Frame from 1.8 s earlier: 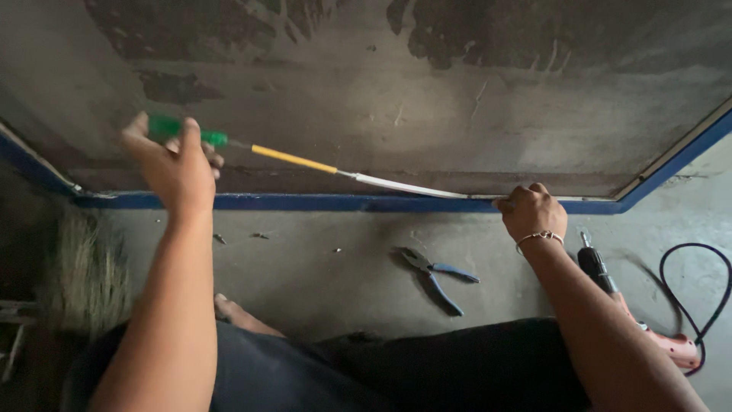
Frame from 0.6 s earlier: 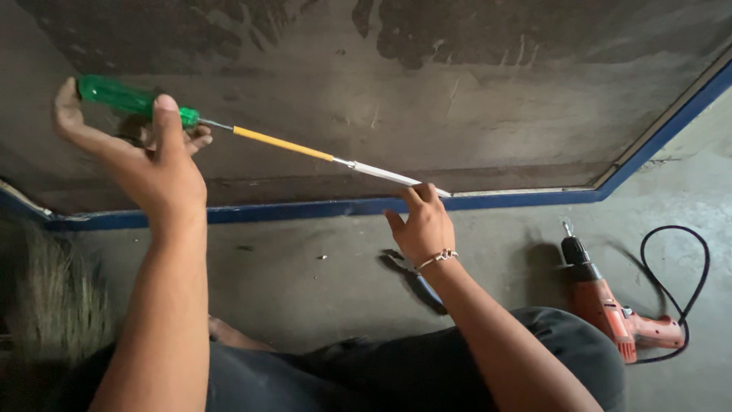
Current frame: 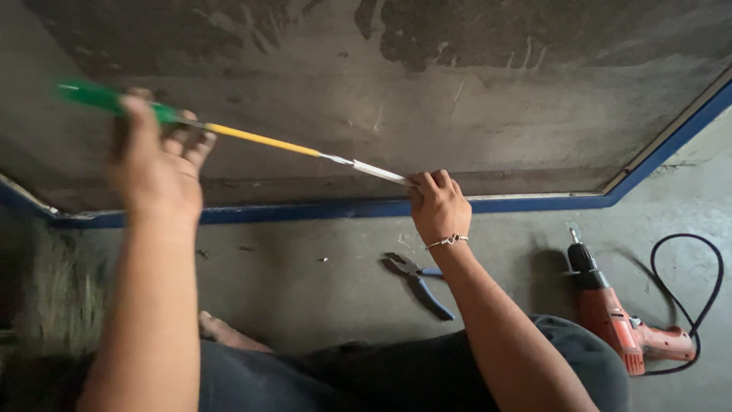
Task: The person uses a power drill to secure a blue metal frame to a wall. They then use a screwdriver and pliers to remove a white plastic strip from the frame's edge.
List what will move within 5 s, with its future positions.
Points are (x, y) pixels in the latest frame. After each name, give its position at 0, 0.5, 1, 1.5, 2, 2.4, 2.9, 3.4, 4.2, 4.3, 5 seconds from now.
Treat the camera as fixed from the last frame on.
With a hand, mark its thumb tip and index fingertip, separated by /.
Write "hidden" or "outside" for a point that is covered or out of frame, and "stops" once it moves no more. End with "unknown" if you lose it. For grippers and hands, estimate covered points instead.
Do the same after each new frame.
screwdriver with green handle and yellow shaft: (206, 126) (270, 202) (273, 234) (282, 229) (285, 225) (334, 182) (348, 191) (353, 200) (351, 203) (346, 203) (284, 195)
long white plastic strip: (403, 180) (475, 145) (455, 151) (533, 163) hidden hidden hidden hidden hidden hidden hidden
blue metal frame with clear panel: (349, 108) (349, 108) (349, 108) (349, 108) (349, 108) (349, 108) (349, 108) (349, 108) (353, 112) (350, 115) (309, 105)
left hand: (128, 110)/(140, 98) (344, 186)/(329, 165) (340, 219)/(345, 202) (346, 216)/(350, 200) (347, 214)/(347, 199) (346, 152)/(336, 140) (311, 175)/(311, 175) (312, 195)/(281, 196) (291, 195)/(272, 200) (287, 195)/(269, 200) (211, 186)/(196, 190)
right hand: (411, 189)/(414, 180) (466, 159)/(472, 161) (451, 174)/(450, 165) (523, 131)/(517, 133) (441, 154)/(437, 136) (558, 189)/(547, 187) (522, 182)/(519, 183) (527, 187)/(528, 188) (600, 187)/(628, 185) (598, 187)/(627, 187) (525, 179)/(560, 176)

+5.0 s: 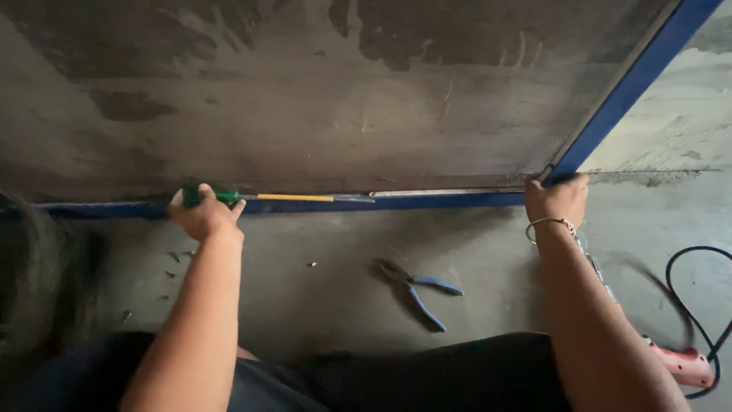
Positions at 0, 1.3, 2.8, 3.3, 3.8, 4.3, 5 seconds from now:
screwdriver with green handle and yellow shaft: (278, 197) (275, 194) (268, 169) (283, 195) (280, 192) (273, 165) (272, 168)
left hand: (203, 187)/(188, 190) (194, 192)/(178, 195) (210, 157)/(166, 147) (222, 186)/(187, 195) (223, 179)/(190, 185) (224, 152)/(174, 139) (224, 153)/(177, 145)

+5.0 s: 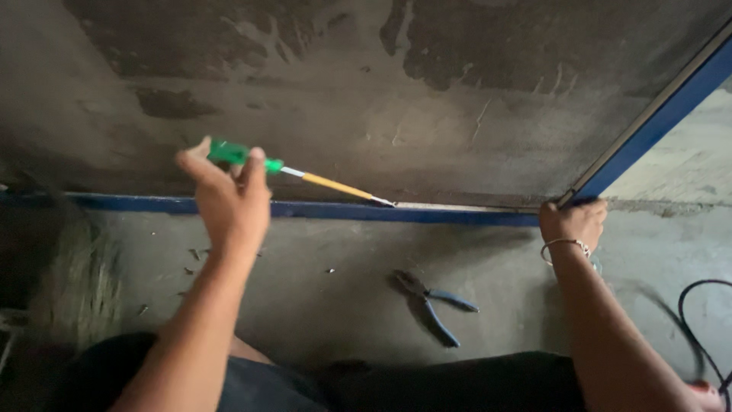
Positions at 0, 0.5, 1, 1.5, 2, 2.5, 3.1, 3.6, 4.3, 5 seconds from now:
screwdriver with green handle and yellow shaft: (301, 175) (334, 203) (357, 204) (402, 197) (398, 198) (396, 229) (401, 232) stops
long white plastic strip: (462, 207) (462, 207) (462, 207) (459, 200) (460, 197) (460, 197) (570, 177) (591, 181) (577, 185) (603, 198)
blue metal frame with clear panel: (337, 105) (336, 107) (343, 106) (344, 110) (346, 111) (353, 109) (350, 107) (349, 104) (347, 106) (346, 109)
left hand: (256, 157)/(212, 146) (273, 186)/(247, 195) (289, 190)/(278, 196) (354, 200)/(322, 181) (361, 203)/(364, 211) (365, 231)/(358, 208) (372, 235)/(360, 203) stops
right hand: (550, 208)/(591, 206) (552, 206)/(589, 204) (550, 205)/(589, 205) (547, 205)/(588, 205) (551, 206)/(588, 207) (476, 200)/(489, 188) (560, 179)/(563, 182) (560, 184)/(579, 193) (551, 191)/(553, 195) (566, 198)/(567, 201)

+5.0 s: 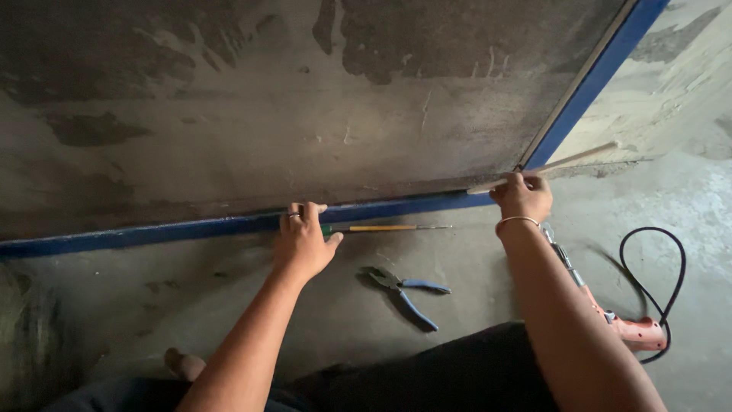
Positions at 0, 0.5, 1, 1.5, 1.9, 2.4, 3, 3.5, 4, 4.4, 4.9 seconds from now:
screwdriver with green handle and yellow shaft: (366, 229) (367, 228) (368, 230) (370, 224) (360, 219) (365, 221) (386, 203) (383, 203) (393, 198) (388, 202) (403, 190)
long white plastic strip: (544, 168) (541, 178) (525, 210) (477, 177) outside hidden hidden hidden hidden hidden hidden
blue metal frame with clear panel: (292, 111) (298, 109) (305, 112) (245, 112) (219, 120) (290, 126) (359, 135) (363, 128) (361, 117) (349, 110) (350, 99)
left hand: (339, 236)/(319, 206) (338, 234)/(319, 207) (336, 237)/(316, 211) (337, 235)/(322, 207) (321, 241)/(312, 210) (317, 232)/(316, 222) (330, 219)/(330, 204) (331, 216)/(332, 201) (340, 206)/(348, 193) (341, 214)/(332, 195) (355, 190)/(346, 175)
right hand: (513, 171)/(514, 174) (532, 178)/(541, 184) (536, 199)/(534, 200) (494, 155)/(481, 156) (357, 211)/(354, 199) (534, 190)/(535, 189) (498, 186)/(504, 187) (499, 186)/(505, 187) (495, 190)/(518, 186) (488, 193)/(516, 189) (492, 198)/(517, 185)

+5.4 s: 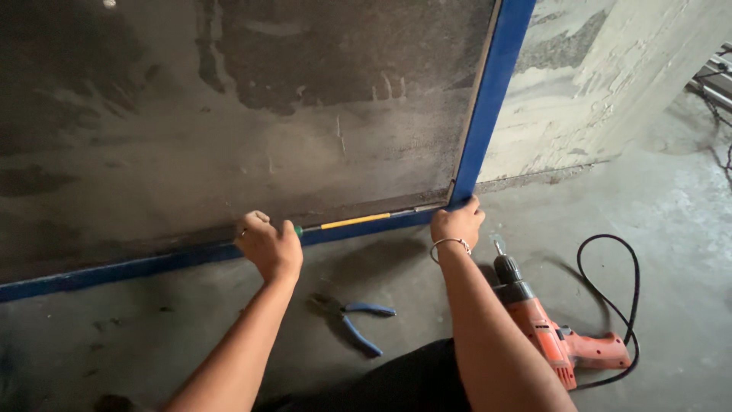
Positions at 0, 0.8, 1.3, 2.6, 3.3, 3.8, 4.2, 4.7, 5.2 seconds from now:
screwdriver with green handle and yellow shaft: (339, 223) (348, 225) (372, 194) (231, 183) (204, 322) (201, 298) (206, 296) (202, 296) (209, 292)
short white plastic strip piece: (430, 207) (433, 206) (436, 205) (439, 201) (457, 199) (459, 204) (455, 205) (459, 198) (353, 218)
blue metal frame with clear panel: (240, 126) (236, 125) (235, 129) (235, 129) (247, 128) (252, 125) (252, 128) (249, 126) (213, 111)
left hand: (284, 225)/(265, 218) (305, 245)/(295, 232) (337, 186)/(346, 177) (174, 154)/(171, 167) (281, 252)/(279, 238) (284, 243)/(278, 242) (284, 242)/(279, 240) (286, 242)/(280, 240) (291, 251)/(298, 230)
right hand: (449, 212)/(474, 195) (459, 205)/(475, 198) (441, 196)/(425, 203) (443, 194)/(436, 195) (460, 200)/(458, 198) (459, 201)/(451, 201) (454, 201)/(450, 203) (463, 185)/(474, 195) (344, 233)/(346, 234)

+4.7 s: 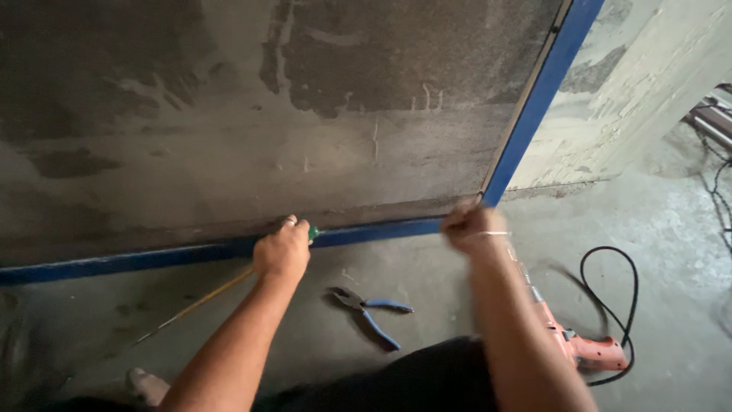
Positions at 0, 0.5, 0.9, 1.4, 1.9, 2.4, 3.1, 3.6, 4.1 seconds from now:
screwdriver with green handle and yellow shaft: (229, 285) (245, 281) (186, 333) (201, 331) (226, 360) stops
short white plastic strip piece: (467, 206) (368, 221) hidden hidden hidden hidden hidden hidden hidden
blue metal frame with clear panel: (274, 124) (241, 106) (241, 106) (241, 106) (241, 106) (241, 106) (271, 97) (254, 100) (236, 76)
left hand: (306, 238)/(301, 235) (317, 246)/(325, 227) (288, 273)/(277, 262) (272, 296)/(276, 275) (146, 279)/(122, 259) (30, 356)/outside (186, 110)/(156, 59) (270, 148)/(249, 104) (224, 152)/(163, 64)
right hand: (476, 194)/(486, 203) (366, 232)/(367, 234) (299, 299)/(299, 259) (325, 232)/(331, 227) (303, 253)/(310, 222) (377, 233)/(386, 223) (369, 226)/(359, 229) (358, 227)/(352, 232) (343, 218)/(333, 216)

